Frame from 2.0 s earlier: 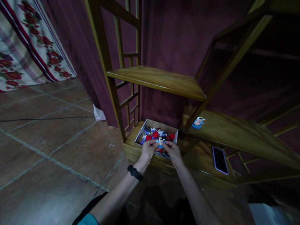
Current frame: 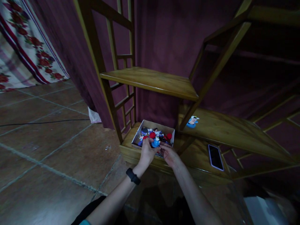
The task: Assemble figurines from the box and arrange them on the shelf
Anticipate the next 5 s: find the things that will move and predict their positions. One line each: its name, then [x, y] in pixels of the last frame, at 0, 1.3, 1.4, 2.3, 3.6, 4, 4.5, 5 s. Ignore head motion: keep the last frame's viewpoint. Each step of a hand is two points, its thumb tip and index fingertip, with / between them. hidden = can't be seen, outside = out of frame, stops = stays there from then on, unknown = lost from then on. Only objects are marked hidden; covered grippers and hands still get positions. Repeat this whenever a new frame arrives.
small blue and white figurine: [156, 142] [158, 143] [158, 143] [164, 148] [177, 181] [169, 176] [170, 181] [178, 186]
left hand: [159, 148]/[154, 142] [159, 148]/[160, 142] [159, 148]/[160, 143] [165, 154]/[165, 147] [179, 190]/[173, 177] [170, 184]/[166, 174] [168, 189]/[170, 179] [172, 201]/[180, 190]
right hand: [160, 146]/[160, 142] [161, 146]/[161, 142] [161, 146]/[161, 142] [168, 151]/[167, 148] [181, 190]/[178, 180] [174, 180]/[172, 174] [175, 181]/[174, 178] [178, 186]/[177, 180]

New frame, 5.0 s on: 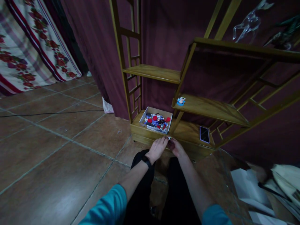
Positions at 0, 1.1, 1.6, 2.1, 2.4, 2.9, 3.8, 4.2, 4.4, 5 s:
small blue and white figurine: [169, 139] [166, 138] [163, 136] [161, 136] [164, 138] [166, 141] [167, 136] stops
left hand: [165, 145]/[170, 140] [165, 142]/[165, 137] [164, 138]/[163, 138] [163, 137]/[162, 137] [161, 135]/[163, 138] [164, 139]/[162, 139] stops

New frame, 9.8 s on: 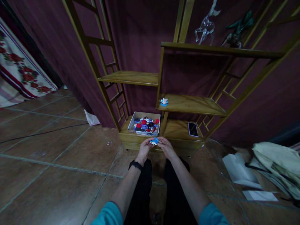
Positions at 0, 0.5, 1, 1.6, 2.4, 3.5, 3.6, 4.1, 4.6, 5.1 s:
small blue and white figurine: [155, 142] [156, 142] [158, 140] [168, 141] [182, 139] [171, 127] [170, 128] [168, 142] [170, 146] [170, 145]
left hand: [154, 144]/[154, 139] [155, 143]/[154, 139] [158, 144]/[158, 140] [167, 145]/[166, 140] [183, 142]/[180, 137] [171, 130]/[167, 124] [169, 131]/[166, 126] [166, 141]/[166, 139] [169, 146]/[168, 144] [169, 145]/[168, 144]
right hand: [158, 144]/[158, 139] [160, 142]/[160, 140] [162, 141]/[162, 140] [171, 143]/[170, 141] [188, 142]/[185, 139] [176, 127]/[173, 127] [174, 129]/[172, 128] [172, 142]/[170, 141] [174, 147]/[172, 146] [174, 145]/[172, 144]

